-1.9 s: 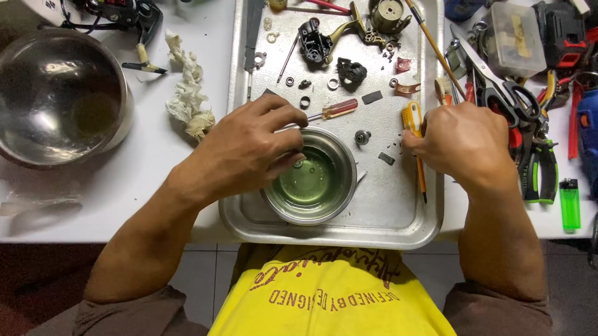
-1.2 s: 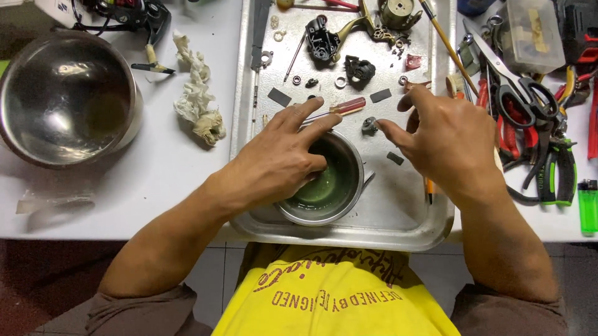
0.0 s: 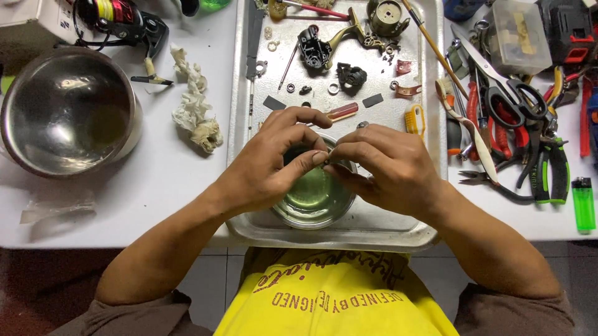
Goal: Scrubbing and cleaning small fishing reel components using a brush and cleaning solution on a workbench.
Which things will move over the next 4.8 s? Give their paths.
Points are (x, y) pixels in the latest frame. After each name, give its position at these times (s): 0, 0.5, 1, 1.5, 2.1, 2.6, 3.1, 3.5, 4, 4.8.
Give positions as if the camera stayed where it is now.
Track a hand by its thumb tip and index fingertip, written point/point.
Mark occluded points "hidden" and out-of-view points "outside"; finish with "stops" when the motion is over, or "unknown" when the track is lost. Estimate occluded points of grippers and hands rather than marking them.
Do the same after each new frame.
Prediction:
small metal ball bearing: (326, 160) (325, 162) (312, 155) (303, 146) (301, 140) (294, 131) (297, 134) (302, 140) (303, 142) (304, 145)
left hand: (321, 154)/(324, 156) (318, 162)/(319, 158) (303, 159)/(307, 148) (298, 150)/(300, 142) (298, 142)/(300, 136) (288, 136)/(289, 129) (291, 141)/(293, 132) (295, 146)/(297, 136) (296, 150)/(299, 139) (298, 151)/(301, 141)
right hand: (326, 167)/(332, 152) (327, 168)/(330, 156) (326, 191)/(325, 159) (329, 204)/(324, 159) (333, 228)/(325, 151) (332, 246)/(318, 151) (348, 236)/(335, 149) (347, 232)/(326, 147) (350, 231)/(327, 153) (358, 230)/(325, 156)

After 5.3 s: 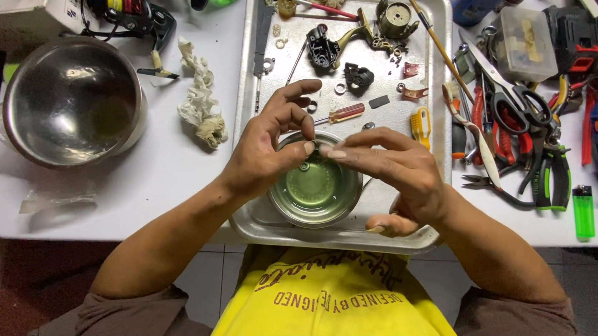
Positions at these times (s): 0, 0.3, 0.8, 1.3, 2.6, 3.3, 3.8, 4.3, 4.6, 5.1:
small metal ball bearing: (314, 143) (316, 143) (315, 144) (316, 144) (314, 147) (315, 174) hidden hidden hidden (316, 171)
left hand: (308, 149)/(312, 140) (311, 151)/(314, 140) (311, 152)/(313, 142) (314, 152)/(313, 142) (306, 156)/(310, 143) (312, 188)/(310, 174) (298, 163)/(292, 147) (284, 167)/(280, 141) (284, 172)/(282, 144) (283, 168)/(280, 136)
right hand: (368, 227)/(338, 154) (367, 228)/(335, 148) (369, 219)/(333, 153) (370, 221)/(336, 146) (376, 217)/(338, 157) (380, 194)/(357, 135) (340, 165)/(342, 137) (317, 185)/(324, 183) (317, 181)/(322, 180) (317, 176)/(323, 171)

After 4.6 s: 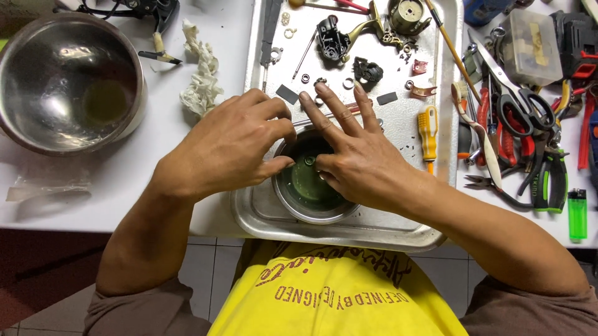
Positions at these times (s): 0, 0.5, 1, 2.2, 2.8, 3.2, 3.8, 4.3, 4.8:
small metal ball bearing: hidden (323, 166) (334, 157) (343, 156) (327, 147) (324, 140) (340, 151) (330, 146) (327, 147)
left hand: (291, 166)/(290, 137) (291, 162)/(288, 129) (327, 163)/(329, 153) (338, 161)/(336, 157) (323, 151)/(325, 146) (320, 143)/(319, 141) (337, 154)/(335, 149) (325, 149)/(327, 144) (324, 151)/(324, 145)
right hand: (323, 176)/(328, 175) (324, 171)/(330, 166) (330, 158)/(341, 158) (348, 169)/(347, 153) (359, 179)/(348, 159) (361, 180)/(346, 159) (345, 155)/(348, 147) (353, 172)/(346, 146) (358, 173)/(352, 143)

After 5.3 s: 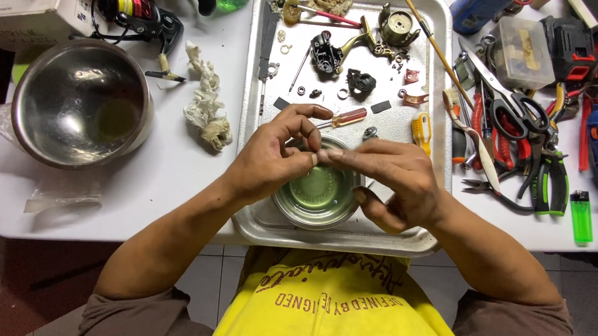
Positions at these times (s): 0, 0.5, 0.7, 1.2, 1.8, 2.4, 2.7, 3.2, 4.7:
left hand: (320, 159)/(316, 154) (314, 159)/(315, 153) (314, 158)/(314, 152) (312, 158)/(314, 150) (309, 155)/(311, 145) (312, 155)/(316, 148) (313, 154)/(312, 149) stops
right hand: (358, 189)/(336, 155) (360, 191)/(334, 158) (357, 188)/(333, 154) (359, 184)/(335, 151) (366, 182)/(332, 157) (361, 188)/(341, 144) (363, 186)/(347, 142) (370, 192)/(352, 142) (373, 212)/(345, 147)

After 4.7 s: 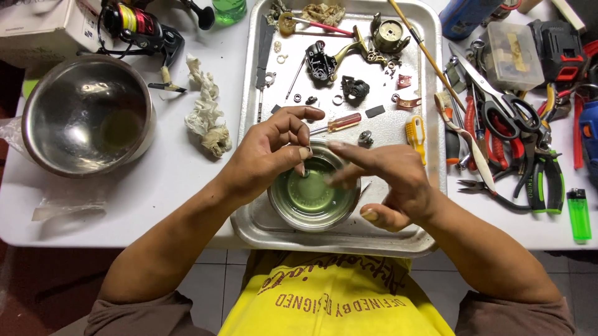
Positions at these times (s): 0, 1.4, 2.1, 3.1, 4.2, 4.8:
small metal ball bearing: (309, 147) (309, 149) (310, 149) (309, 148) (314, 183) (313, 189)
left hand: (307, 154)/(306, 150) (308, 155)/(306, 150) (308, 155)/(306, 148) (308, 153)/(306, 151) (311, 195)/(305, 185) (299, 170)/(295, 155)
right hand: (365, 211)/(337, 149) (374, 221)/(338, 155) (375, 216)/(334, 161) (364, 223)/(326, 167) (375, 194)/(342, 143) (333, 164)/(337, 142)

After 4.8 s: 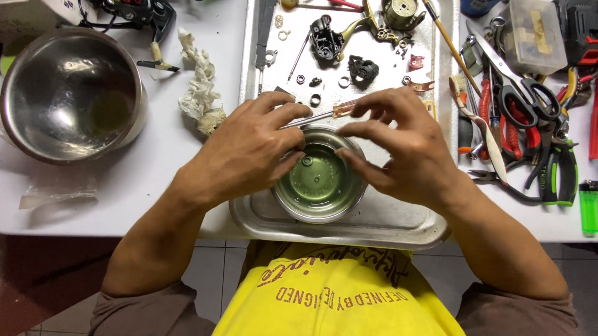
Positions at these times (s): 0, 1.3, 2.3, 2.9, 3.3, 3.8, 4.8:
small metal ball bearing: (317, 179) (322, 164) (330, 154) (327, 160) (320, 155) (317, 149) (315, 144)
left hand: (302, 158)/(298, 142) (307, 158)/(300, 149) (326, 161)/(331, 162) (324, 166)/(324, 160) (321, 159)/(320, 151) (313, 151)/(316, 146) (312, 148)/(315, 143)
right hand: (339, 152)/(344, 130) (327, 171)/(320, 157) (334, 162)/(335, 152) (341, 171)/(333, 159) (336, 183)/(334, 151) (346, 192)/(335, 155) (346, 186)/(327, 154)

